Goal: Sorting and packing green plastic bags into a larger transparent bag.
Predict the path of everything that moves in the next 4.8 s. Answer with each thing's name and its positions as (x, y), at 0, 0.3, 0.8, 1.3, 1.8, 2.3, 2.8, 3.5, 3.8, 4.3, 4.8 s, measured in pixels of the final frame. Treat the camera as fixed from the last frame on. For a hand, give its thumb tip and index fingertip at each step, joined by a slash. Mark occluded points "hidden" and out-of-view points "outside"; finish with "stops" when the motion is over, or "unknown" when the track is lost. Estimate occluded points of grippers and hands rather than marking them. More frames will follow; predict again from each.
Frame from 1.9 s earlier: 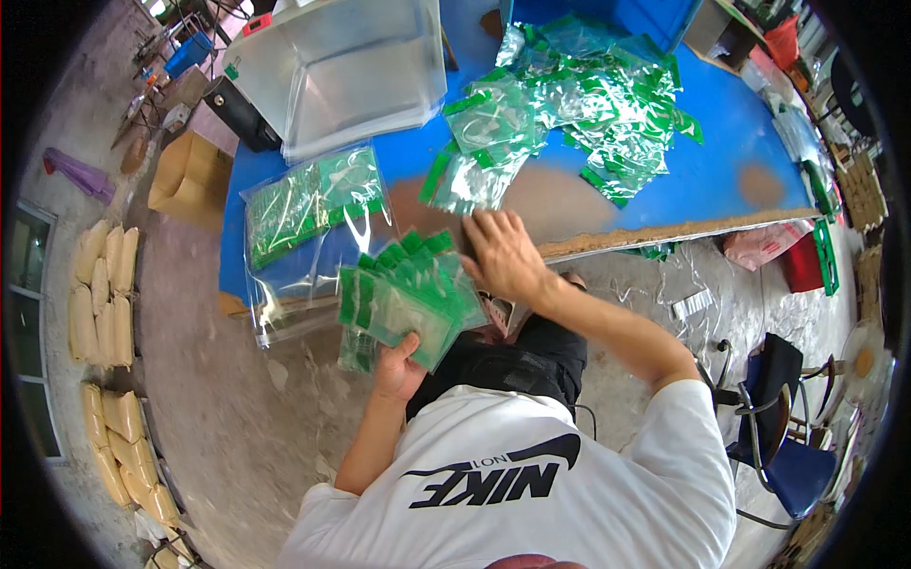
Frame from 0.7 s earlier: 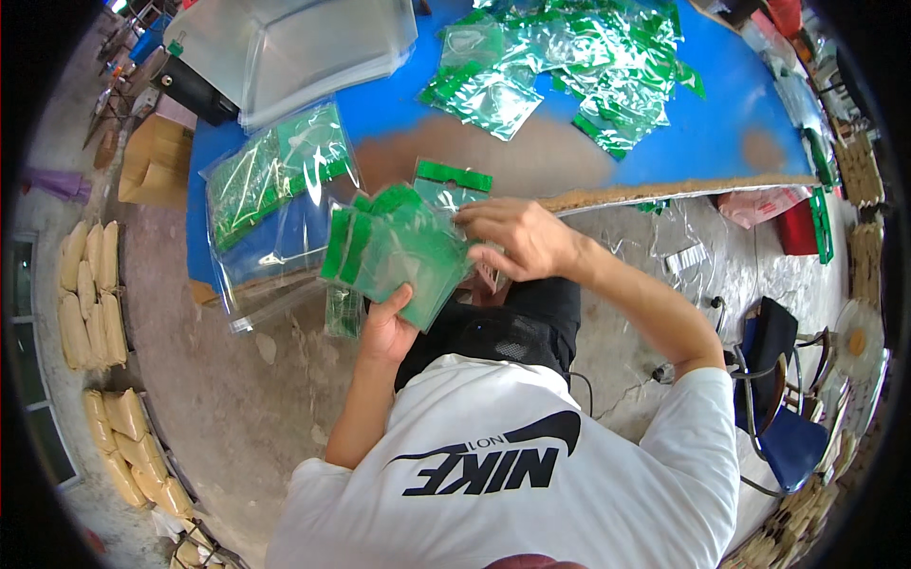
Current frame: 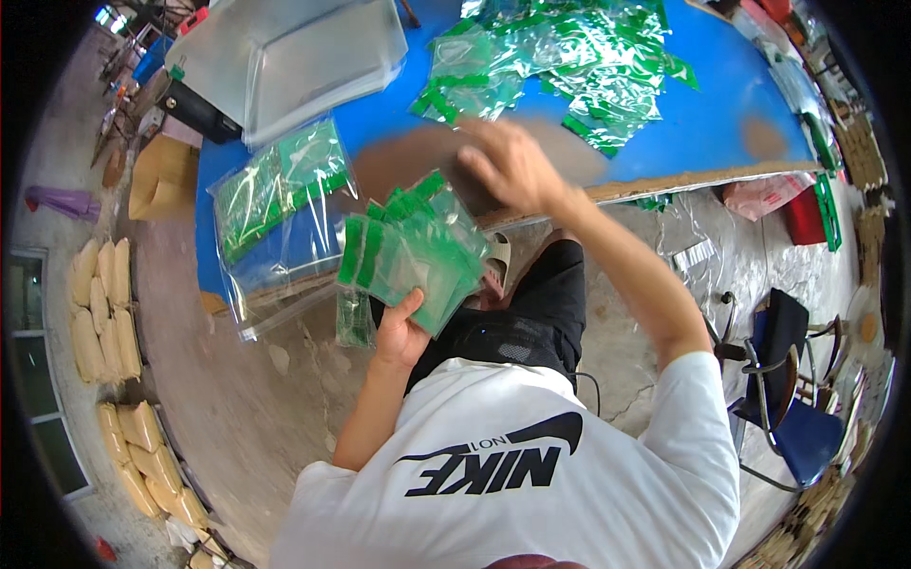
thick stack of green-topped plastic bags: (416, 253) (404, 269) (398, 263) (392, 264) (408, 261) (409, 260) (422, 247) (424, 256) (421, 259) (421, 254) (418, 268)
small green-topped plastic bag: (463, 97) (451, 140) (409, 193) (386, 171) (410, 181) hidden hidden hidden hidden hidden hidden
small green-topped plastic bag: (460, 54) (460, 54) (460, 54) (460, 54) (460, 54) (460, 54) (476, 60) (456, 164) hidden hidden hidden
left hand: (417, 292)/(417, 262) (407, 308)/(411, 273) (405, 290)/(411, 257) (399, 289)/(403, 260) (420, 282)/(421, 254) (401, 297)/(414, 264) (425, 289)/(425, 259) (429, 299)/(435, 263) (423, 300)/(430, 264) (412, 301)/(428, 263) (417, 308)/(423, 272)
right hand: (464, 156)/(466, 132) (459, 203)/(483, 154) (465, 211)/(454, 182) (440, 191)/(430, 182) (451, 193)/(447, 164) (486, 159)/(490, 134) (485, 51)/(480, 31) (477, 213)/(462, 196) (461, 207)/(447, 203) (478, 230)/(466, 217) (481, 187)/(501, 124)

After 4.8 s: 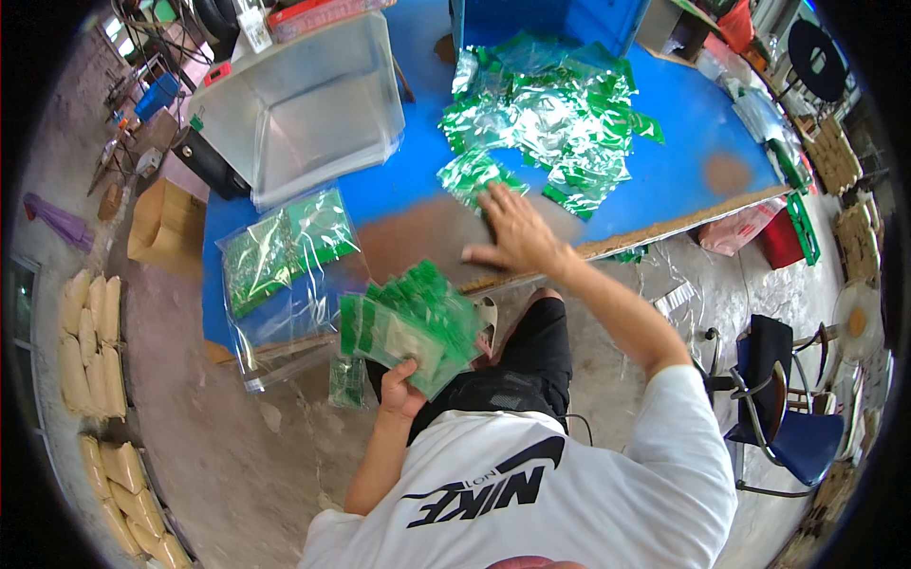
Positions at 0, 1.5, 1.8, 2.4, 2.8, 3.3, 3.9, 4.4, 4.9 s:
thick stack of green-topped plastic bags: (413, 327) (414, 320) (415, 327) (386, 270) (410, 215) (407, 213) (423, 238) (424, 200) (427, 231)
small green-topped plastic bag: hidden (502, 181) (427, 239) hidden hidden hidden hidden hidden hidden
left hand: (413, 364)/(417, 331) (409, 366)/(419, 330) (413, 363)/(422, 328) (423, 328)/(410, 288) (427, 262)/(395, 197) (415, 246)/(372, 182) (426, 241)/(359, 178) (448, 261)/(383, 179) (444, 260)/(377, 196)
right hand: (468, 251)/(484, 192) (472, 270)/(458, 255) (462, 269)/(457, 257) (438, 312)/(448, 194) (427, 253)/(432, 184) (424, 257)/(428, 189) (436, 262)/(439, 179) (438, 260)/(449, 181) (443, 280)/(439, 202)

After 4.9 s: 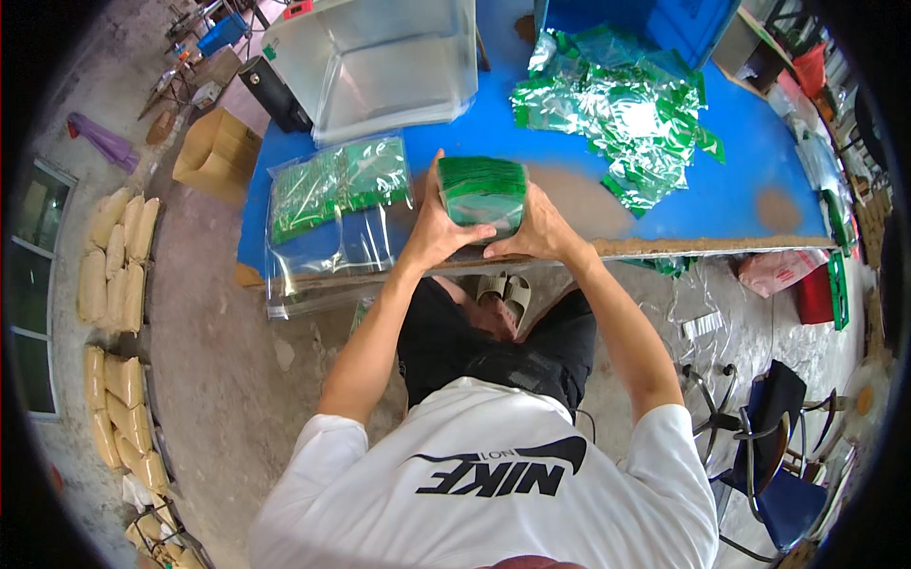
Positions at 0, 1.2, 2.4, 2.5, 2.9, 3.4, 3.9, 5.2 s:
thick stack of green-topped plastic bags: (483, 193) (479, 258) (476, 207) (425, 271) (398, 227) (369, 194) (384, 190) (465, 162)
large transparent packing bag: (339, 220) (339, 220) (342, 211) (342, 206) (348, 212) (385, 219) (424, 215) (456, 217)
left hand: (493, 225)/(440, 149) (452, 248)/(456, 204) (321, 254)/(319, 247) (331, 248)/(327, 238) (406, 228)/(399, 224) (481, 211)/(472, 210) (329, 178)/(343, 166) (446, 221)/(448, 166)
right hand: (489, 244)/(499, 168) (521, 240)/(462, 246) (506, 218)/(550, 155) (475, 262)/(468, 200) (437, 216)/(441, 200) (414, 188)/(411, 178) (401, 171)/(454, 174) (572, 245)/(578, 227)

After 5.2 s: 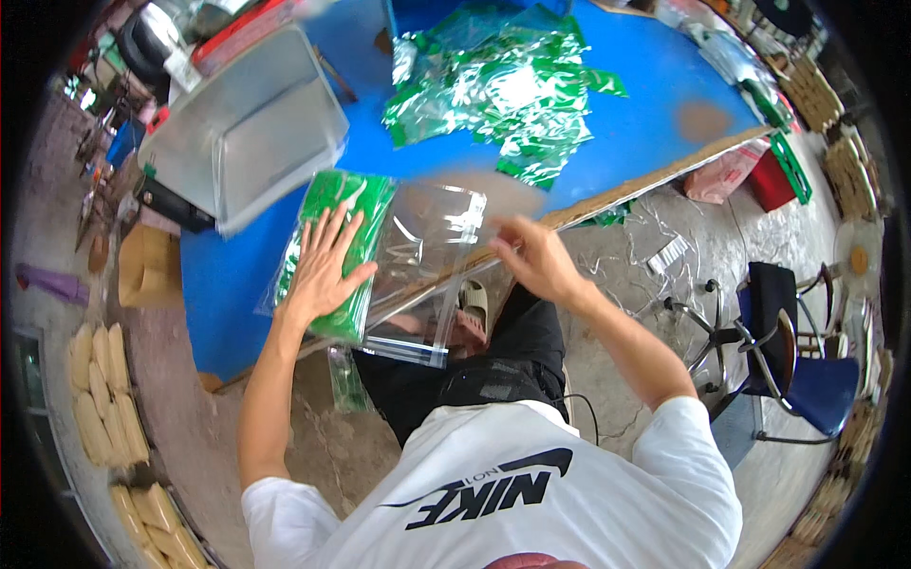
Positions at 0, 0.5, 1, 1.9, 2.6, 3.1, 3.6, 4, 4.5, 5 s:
thick stack of green-topped plastic bags: (346, 220) (315, 233) (258, 244) stops
large transparent packing bag: (377, 263) (323, 290) (282, 293) (282, 293) (259, 290) stops
loose pile of green-topped plastic bags: (501, 92) (502, 90) (491, 117) (485, 130) (476, 128) (464, 137) stops
thin stack of green-topped plastic bags: hidden hidden hidden hidden hidden hidden (394, 308) (372, 306) (359, 318) (372, 318)
left hand: (373, 267)/(357, 213) (302, 315)/(305, 262) (422, 185)/(394, 158) (332, 169)/(300, 163) (276, 325)/(261, 290) (438, 348)/(444, 342) (400, 322)/(406, 313) (386, 328)/(383, 317) (379, 335)/(376, 322) (386, 337)/(386, 321)
right hand: (501, 247)/(502, 227) (491, 127)/(517, 88) (479, 168)/(486, 120) (470, 181)/(500, 134) (453, 178)/(480, 124) (545, 258)/(556, 201) (449, 275)/(445, 253) (412, 242)/(398, 214) (412, 282)/(397, 248) (418, 319)/(393, 297)

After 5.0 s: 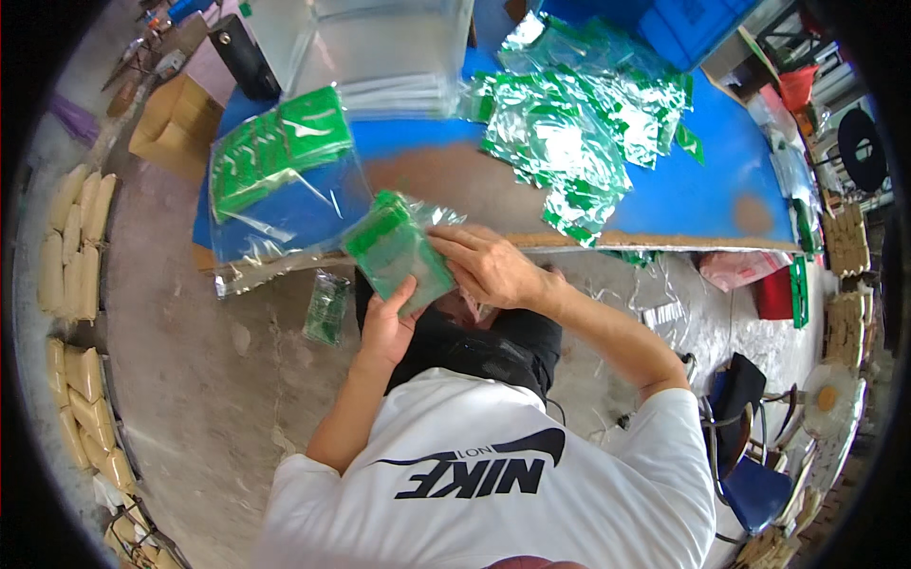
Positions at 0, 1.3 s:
left hand: (407, 279)/(408, 262) (384, 290)/(383, 266)
right hand: (451, 271)/(434, 240) (465, 217)/(468, 168)

